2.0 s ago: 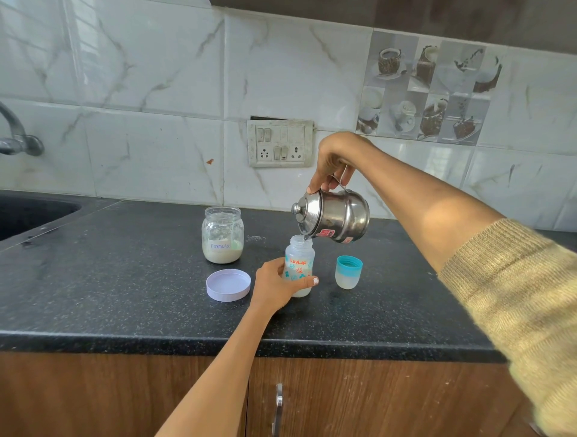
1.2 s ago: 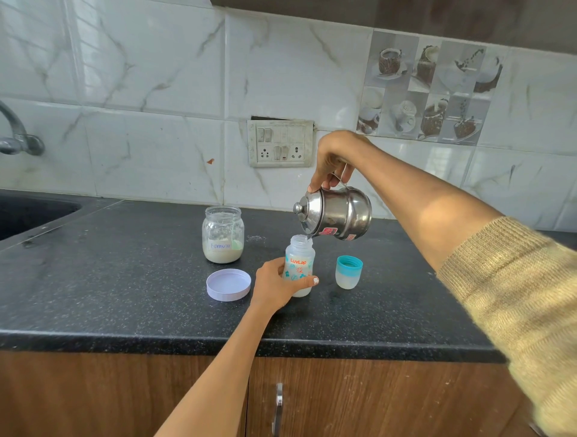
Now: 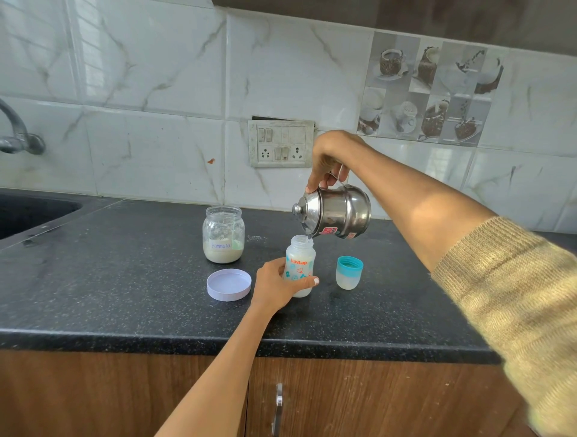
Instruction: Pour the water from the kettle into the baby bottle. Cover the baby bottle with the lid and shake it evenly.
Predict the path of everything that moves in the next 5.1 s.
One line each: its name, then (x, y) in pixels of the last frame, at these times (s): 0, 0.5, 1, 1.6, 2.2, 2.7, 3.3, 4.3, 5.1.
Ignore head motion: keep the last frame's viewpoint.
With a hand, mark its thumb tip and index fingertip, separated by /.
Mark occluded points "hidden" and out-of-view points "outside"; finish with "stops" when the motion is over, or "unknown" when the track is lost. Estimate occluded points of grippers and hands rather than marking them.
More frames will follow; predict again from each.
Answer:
small steel kettle: (334, 212) (332, 211) (331, 211) (328, 210) (338, 218) (344, 230) (320, 215) (320, 233) (320, 233)
right hand: (305, 189)/(324, 186) (302, 188)/(322, 185) (298, 188)/(318, 185) (299, 193)/(318, 190) (323, 192)/(337, 194) (343, 204)/(352, 207) (329, 215)/(330, 219) (333, 221)/(339, 222) (338, 280)/(347, 263)

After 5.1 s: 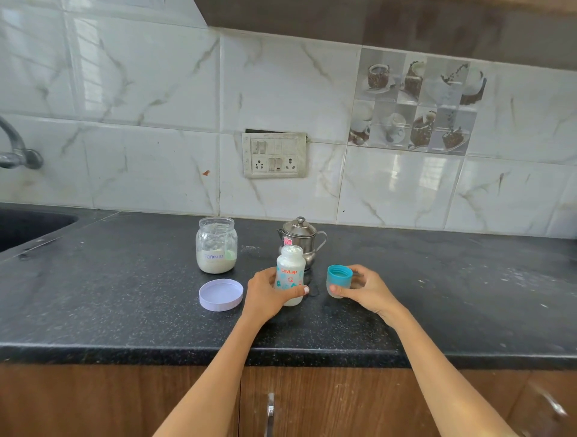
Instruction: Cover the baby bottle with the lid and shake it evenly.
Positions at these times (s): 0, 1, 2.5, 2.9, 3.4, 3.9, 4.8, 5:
teal and clear bottle cap: (339, 281) (290, 242) (291, 243) (292, 234) (292, 243) stops
right hand: (329, 288)/(338, 271) (305, 255)/(278, 237) (292, 250)/(282, 238) (307, 241)/(277, 234) (284, 251)/(290, 240) (272, 235)/(308, 236) (276, 255)/(297, 242) (276, 263)/(283, 241)

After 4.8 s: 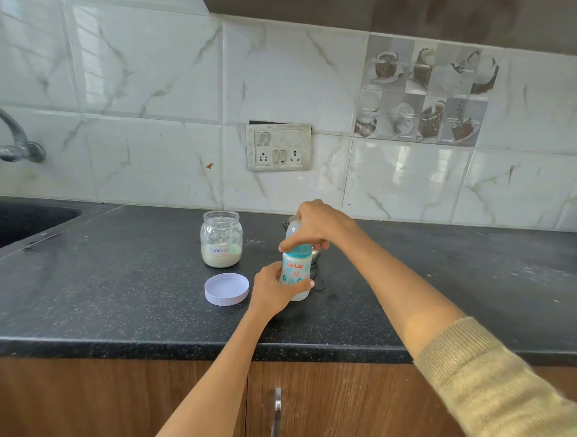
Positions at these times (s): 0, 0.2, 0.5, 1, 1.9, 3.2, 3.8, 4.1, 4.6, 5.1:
printed baby bottle: (296, 271) (296, 272) (296, 272) (293, 275) (294, 272) (296, 253) (305, 242) (306, 253) (300, 272) (304, 252)
teal and clear bottle cap: (298, 238) (296, 238) (294, 237) (295, 238) (298, 240) (296, 216) (323, 207) (314, 219) (305, 239) (317, 219)
left hand: (310, 280)/(290, 262) (310, 279)/(290, 262) (311, 278)/(289, 261) (298, 276)/(288, 272) (306, 286)/(292, 265) (316, 301)/(267, 253) (314, 301)/(269, 255) (314, 301)/(279, 259) (307, 295)/(292, 271) (313, 301)/(283, 266)
right hand: (282, 249)/(303, 236) (282, 257)/(289, 235) (281, 250)/(296, 234) (291, 251)/(303, 232) (275, 255)/(303, 223) (279, 245)/(295, 193) (291, 239)/(315, 191) (290, 252)/(307, 201) (285, 275)/(311, 220) (294, 249)/(330, 204)

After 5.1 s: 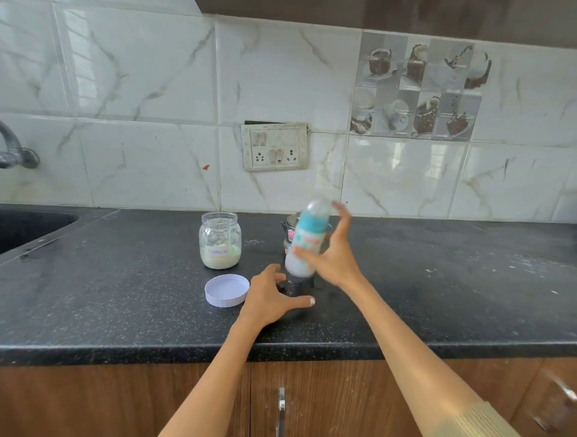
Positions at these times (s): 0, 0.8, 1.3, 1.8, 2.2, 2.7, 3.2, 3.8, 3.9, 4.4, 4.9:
printed baby bottle: (304, 251) (307, 258) (308, 247) (307, 239) (309, 252) (307, 241) (301, 242) (304, 246) (304, 249) (303, 271) (302, 270)
teal and clear bottle cap: (316, 217) (303, 223) (313, 209) (327, 205) (307, 215) (320, 207) (316, 208) (314, 211) (309, 214) (307, 235) (304, 235)
left hand: (314, 299)/(283, 265) (316, 302)/(280, 264) (315, 303)/(280, 264) (315, 303)/(280, 265) (315, 304)/(281, 265) (315, 305)/(280, 265) (315, 303)/(283, 266) (314, 305)/(281, 265) (314, 304)/(281, 265) (304, 291)/(294, 270) (301, 288)/(292, 269)
right hand: (294, 248)/(329, 202) (298, 254)/(306, 197) (297, 243)/(315, 189) (302, 241)/(322, 190) (300, 246)/(311, 194) (299, 241)/(317, 191) (293, 243)/(312, 195) (297, 243)/(313, 194) (296, 245)/(309, 196) (293, 271)/(309, 215) (296, 283)/(303, 257)

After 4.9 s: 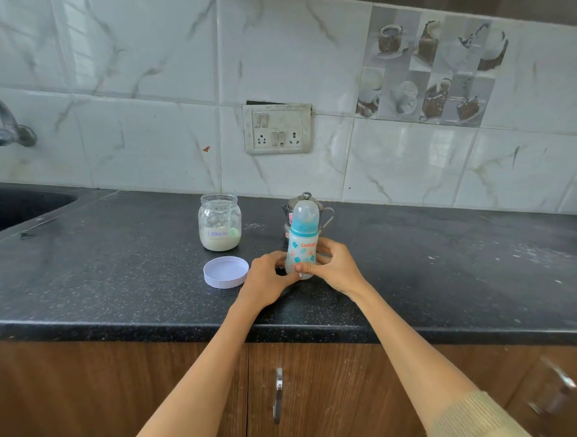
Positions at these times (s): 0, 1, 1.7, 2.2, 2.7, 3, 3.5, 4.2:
printed baby bottle: (302, 254) (300, 240) (305, 238) (301, 249) (297, 256) (297, 256) (355, 246) (363, 230)
teal and clear bottle cap: (306, 218) (298, 200) (313, 199) (309, 212) (300, 220) (301, 219) (361, 213) (369, 201)
left hand: (301, 271)/(292, 252) (312, 280)/(284, 249) (313, 283)/(280, 247) (310, 273)/(292, 246) (291, 265)/(287, 246) (292, 266)/(288, 249) (354, 254)/(349, 243) (359, 245)/(345, 233)
right hand: (296, 267)/(303, 240) (293, 225)/(297, 211) (295, 235)/(303, 219) (292, 249)/(300, 229) (293, 268)/(297, 245) (297, 270)/(301, 245) (357, 257)/(359, 238) (364, 248)/(374, 231)

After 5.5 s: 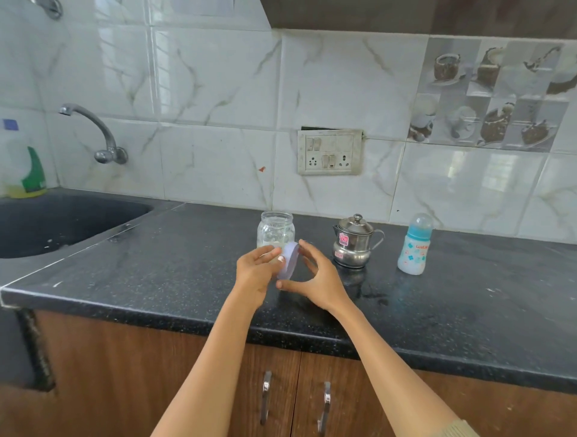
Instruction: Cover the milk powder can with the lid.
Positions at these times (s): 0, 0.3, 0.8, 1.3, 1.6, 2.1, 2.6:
lavender jar lid: (288, 260) (295, 238) (278, 210) (276, 217) stops
left hand: (283, 260)/(273, 249) (283, 238)/(273, 233) (301, 232)/(267, 225) (294, 234)/(269, 224) stops
right hand: (275, 285)/(297, 242) (280, 250)/(295, 220) (276, 225)/(265, 199) (285, 229)/(260, 212) (290, 227)/(260, 214) (253, 214)/(287, 218) (263, 228)/(279, 216)

